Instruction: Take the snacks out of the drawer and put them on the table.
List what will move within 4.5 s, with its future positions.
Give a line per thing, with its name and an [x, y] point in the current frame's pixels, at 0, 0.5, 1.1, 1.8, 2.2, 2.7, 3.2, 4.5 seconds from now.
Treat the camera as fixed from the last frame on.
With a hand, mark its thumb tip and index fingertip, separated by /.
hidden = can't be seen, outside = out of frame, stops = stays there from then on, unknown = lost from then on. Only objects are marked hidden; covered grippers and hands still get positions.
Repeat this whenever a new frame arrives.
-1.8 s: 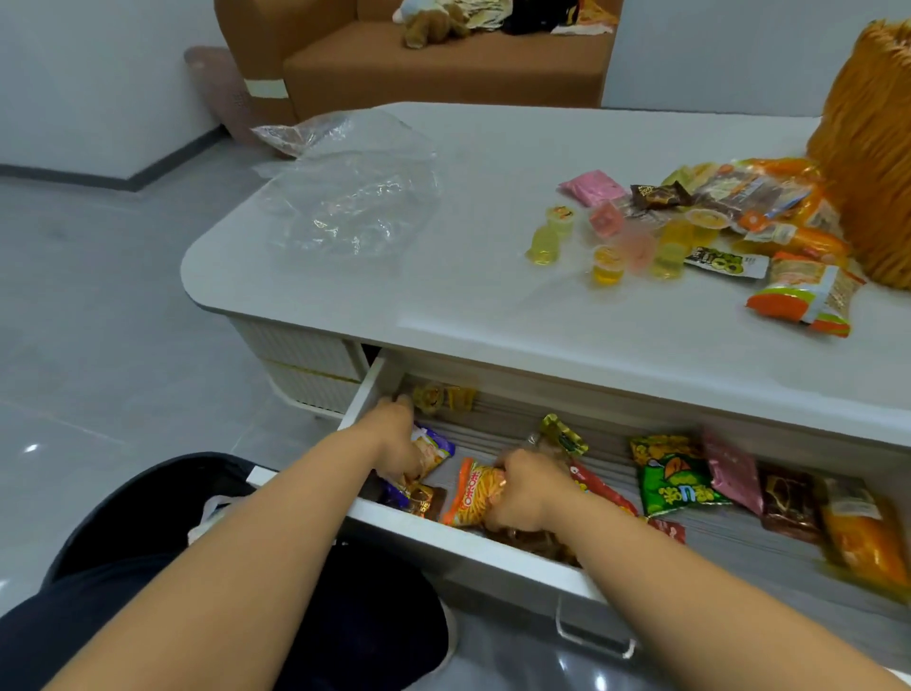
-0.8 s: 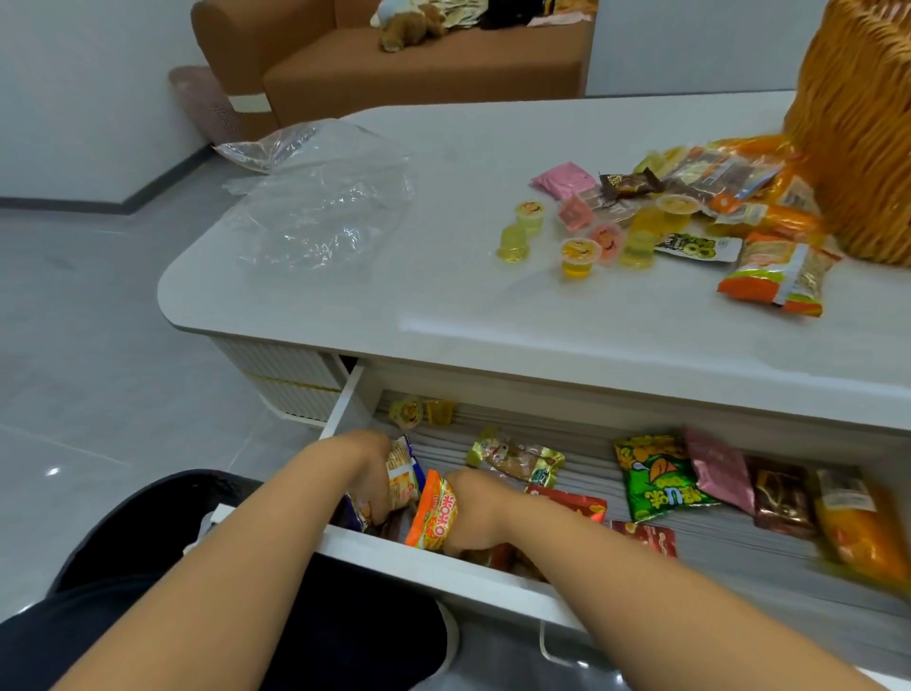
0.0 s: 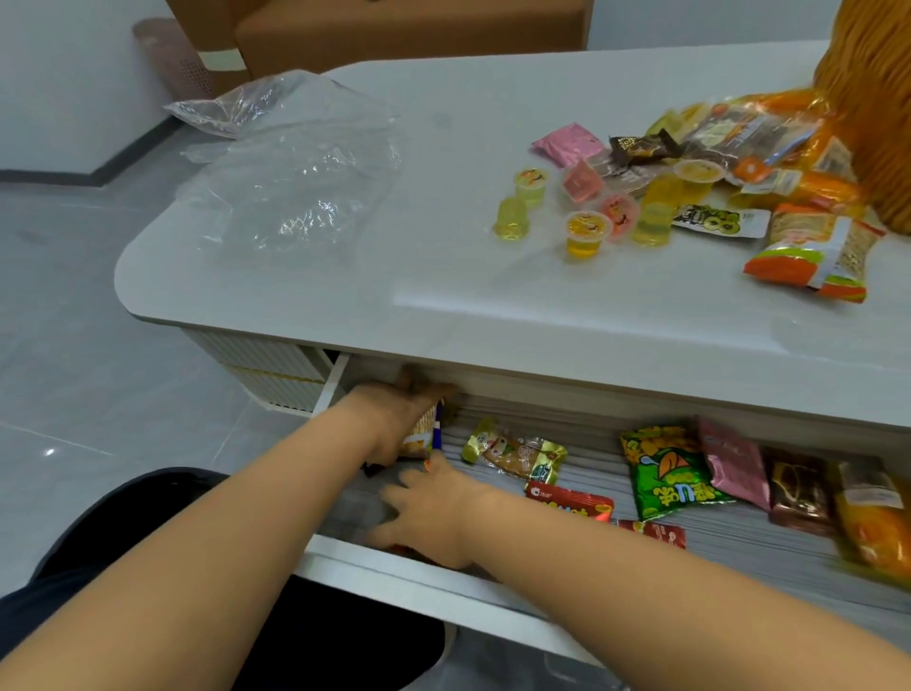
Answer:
orange CroCro snack bag: [521, 454] [628, 382] [695, 197] [687, 194] [679, 189] [663, 196] [674, 203] [674, 203]
blue-edged snack bag: [423, 432] [441, 439] [579, 453] [624, 68] [525, 92] [538, 136] stops
red cartoon snack bag: [569, 503] [569, 503] [569, 503] [569, 503] [569, 503] [569, 503] [569, 503] outside
clear and gold snack packet: [512, 453] [512, 453] [512, 453] [512, 453] [512, 453] [512, 453] [512, 453] [609, 521]
left hand: [391, 452]/[456, 381] [431, 474]/[446, 399] [608, 487]/[635, 394] [669, 87]/[637, 93] [572, 124]/[554, 117] [574, 141]/[501, 121] [533, 242]/[522, 216] [597, 497]/[606, 486]
right hand: [409, 529]/[360, 522] [606, 412]/[603, 306] [684, 249]/[752, 174] [666, 232]/[750, 173] [665, 231]/[741, 162] [622, 246]/[679, 162] [682, 284]/[719, 211] [880, 528]/[902, 540]

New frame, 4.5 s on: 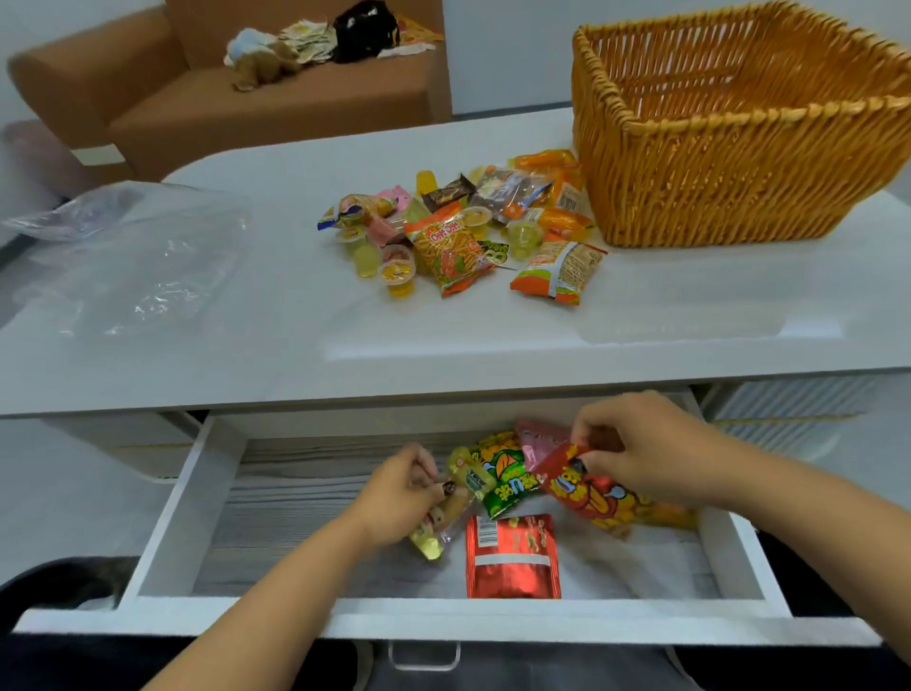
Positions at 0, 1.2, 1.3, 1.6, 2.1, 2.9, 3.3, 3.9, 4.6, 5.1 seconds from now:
orange CroCro snack bag: [448, 249] [448, 249] [448, 249] [448, 249] [448, 249] [444, 220] [446, 227] stops
red cartoon snack bag: [591, 489] [589, 273] [591, 279] [589, 229] [529, 183] stops
clear and gold snack packet: [446, 509] [669, 487] [663, 465] [458, 323] [469, 164] [476, 188] stops
orange vacuum-sealed snack: [666, 513] [688, 530] [678, 511] [523, 307] [509, 163] [486, 153] stops
red foil snack packet: [512, 557] [512, 557] [512, 557] [512, 557] [512, 557] [512, 557] [512, 557] [512, 557] [519, 530] [508, 475]
green snack bag: [503, 472] [503, 472] [503, 472] [503, 472] [503, 472] [503, 472] [503, 472] [503, 472] [503, 472] [481, 438]
brown chocolate packet: hidden hidden hidden [604, 479] [604, 479] [604, 479] [604, 479] [604, 479] [604, 479] [561, 482]
left hand: [435, 490]/[435, 479] [686, 491]/[672, 455] [669, 478]/[670, 455] [488, 305]/[471, 289] [477, 144]/[464, 162] [466, 230]/[379, 193] [434, 272]/[385, 240] [489, 508]/[495, 489] [516, 543]/[498, 526] [519, 482]/[487, 444]
right hand: [578, 459]/[582, 463] [624, 264]/[628, 261] [631, 266]/[633, 269] [630, 222]/[620, 225] [557, 266]/[568, 230] [526, 226]/[526, 191] [554, 289]/[555, 261] [582, 453]/[573, 435] [599, 484]/[594, 457] [547, 463]/[549, 461]

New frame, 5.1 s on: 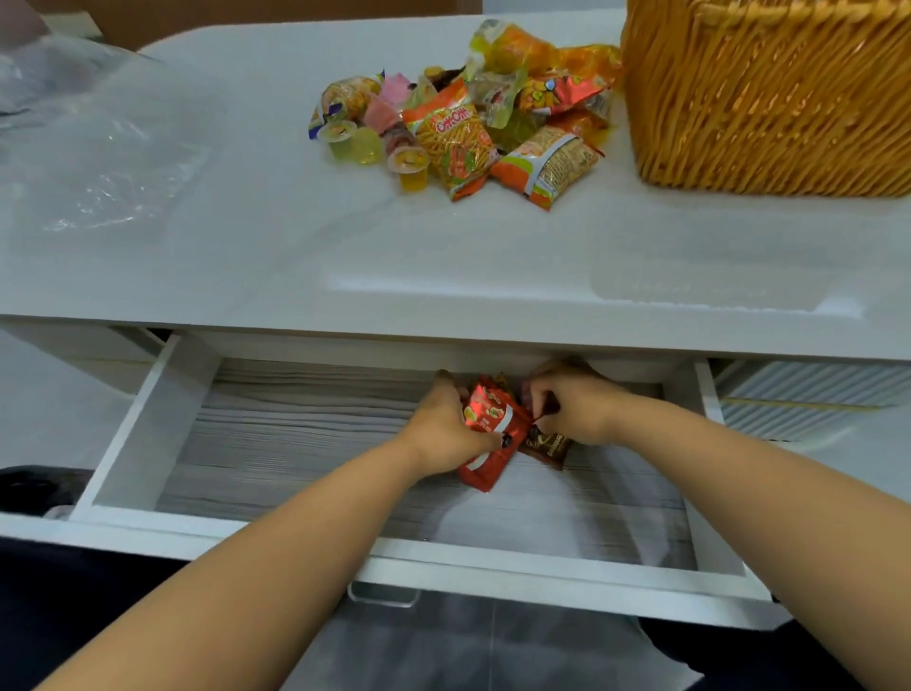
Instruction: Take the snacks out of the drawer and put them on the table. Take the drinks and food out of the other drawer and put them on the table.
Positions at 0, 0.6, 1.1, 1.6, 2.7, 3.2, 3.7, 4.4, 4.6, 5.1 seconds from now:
white drawer with metal handle: [427, 477] [427, 477] [427, 477] [427, 477] [430, 398] [432, 398] [438, 378] [426, 380] [426, 380] hidden
red foil snack packet: [492, 432] [364, 359] [349, 169] [377, 182] [360, 180] stops
green snack bag: [469, 378] [424, 320] [370, 137] [330, 145] [317, 164] stops
pink snack packet: [532, 398] [584, 462] [493, 357] [401, 109] [390, 93] stops
brown chocolate packet: [548, 443] [534, 463] [487, 323] [418, 77] [442, 77] stops
left hand: [503, 440]/[473, 396] [395, 357]/[360, 315] [343, 150]/[289, 155] [351, 158]/[275, 146] [401, 202]/[295, 187] [391, 402]/[402, 266] [381, 374]/[386, 291] [427, 248]/[409, 175] [466, 139]/[450, 52] [458, 42]/[451, 25]
right hand: [536, 423]/[538, 422] [514, 432]/[514, 439] [475, 275]/[475, 276] [422, 39]/[426, 31] [510, 406]/[529, 266] [533, 424]/[518, 288] [564, 391]/[552, 286] [509, 262]/[516, 215] [499, 161]/[507, 100] [506, 60]/[518, 25]

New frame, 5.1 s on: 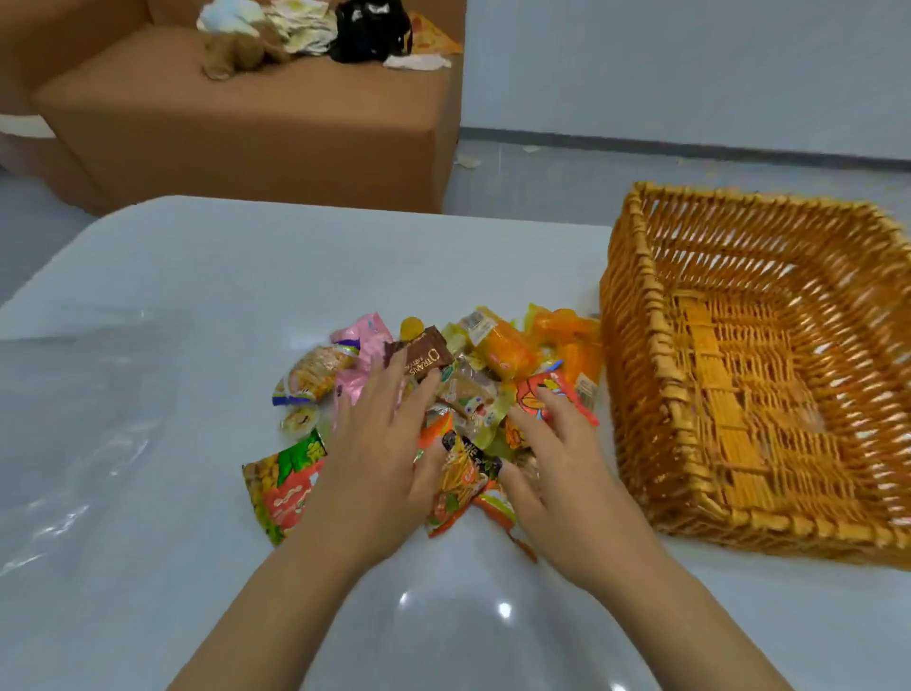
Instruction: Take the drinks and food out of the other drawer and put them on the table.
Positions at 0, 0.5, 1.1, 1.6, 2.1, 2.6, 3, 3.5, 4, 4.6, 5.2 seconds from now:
white drawer with metal handle: hidden hidden hidden hidden hidden hidden hidden [566, 63] [566, 63] [475, 168] [484, 153]
right hand: [495, 456]/[507, 390] outside unknown

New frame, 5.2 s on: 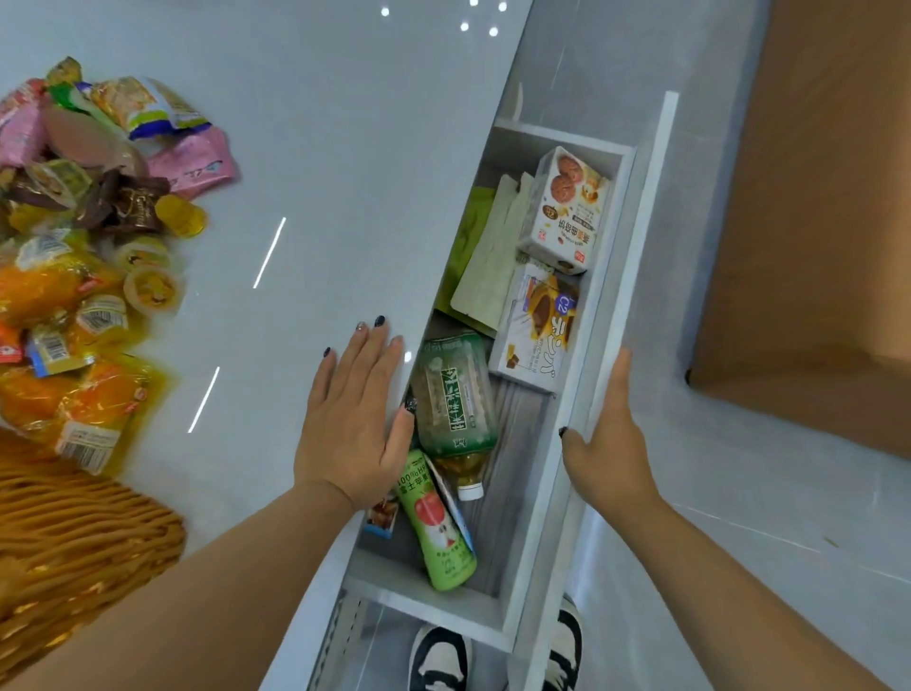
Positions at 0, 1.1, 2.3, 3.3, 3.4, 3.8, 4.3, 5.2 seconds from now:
white drawer with metal handle: [520, 385] [533, 363] [533, 363] [533, 363] [533, 363] [533, 363] [533, 363] [541, 375]
light green drink bottle: [434, 521] [455, 529] [152, 455] stops
pale blue sachet: [453, 506] [412, 532] [166, 351] stops
blue coconut latte sachet: [382, 514] hidden hidden [404, 469] [405, 472] [411, 482] [278, 364] [276, 395]
green-label tea bottle: [455, 406] [455, 406] [455, 406] [453, 389] [458, 393] [509, 398] [282, 248] [244, 259]
left hand: [405, 403]/[394, 337] [364, 408]/[361, 359] outside [435, 545]/[385, 520] [423, 524]/[382, 510] [419, 553]/[399, 534] [322, 417]/[258, 395] [504, 375]/[475, 357]
right hand: [564, 429]/[624, 343] [403, 579]/[424, 530] [210, 474]/[202, 392] [412, 439]/[482, 348] [418, 442]/[487, 346] [488, 422]/[533, 328] [263, 323]/[298, 197] [598, 276]/[577, 253]

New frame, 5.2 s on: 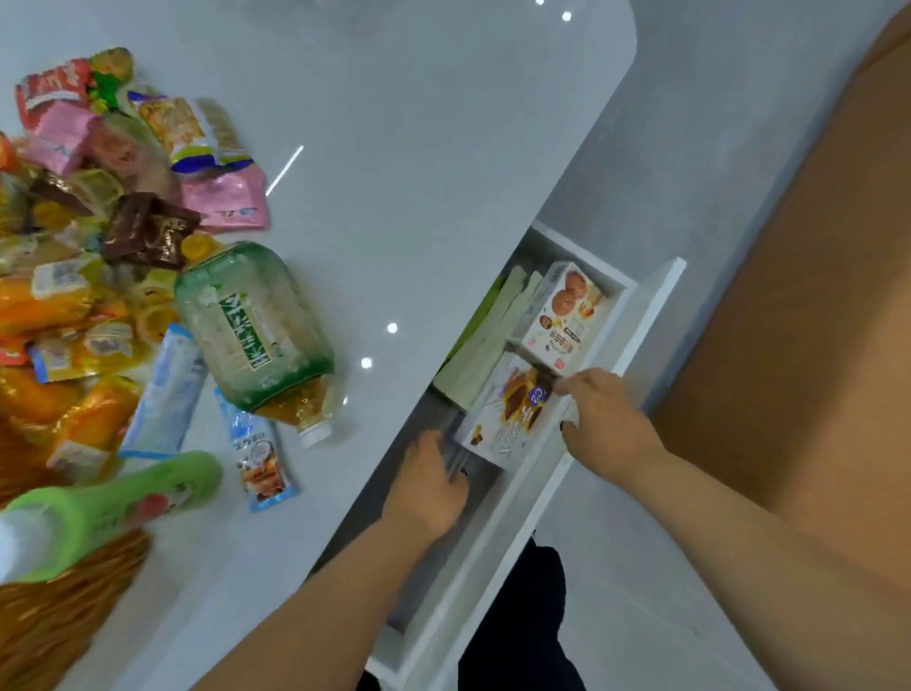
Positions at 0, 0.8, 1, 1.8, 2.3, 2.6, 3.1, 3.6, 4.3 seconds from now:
oat cookie box: [561, 316] [563, 324] [559, 321] [352, 217] stops
white chocolate biscuit box: [507, 409] [514, 403] [513, 407] [500, 437] [478, 484] [499, 456] [361, 409] outside [40, 300]
bunch of green snack pouches: [487, 338] [487, 338] [487, 338] [501, 360] [560, 383] [613, 347] [369, 127] [79, 120] [105, 190]
left hand: [463, 473]/[444, 442] [508, 387]/[443, 366] [501, 371]/[452, 364] [457, 405]/[463, 405] [482, 437]/[467, 425] [503, 497]/[465, 444] [357, 464]/[344, 411] outside [92, 306]/[92, 252]
right hand: [566, 418]/[557, 384] [567, 319]/[531, 287] [577, 318]/[550, 283] [509, 257]/[529, 239] [564, 411]/[561, 387] [615, 381]/[610, 352] [452, 187]/[429, 170] [209, 186]/[206, 178] [353, 258]/[326, 226]

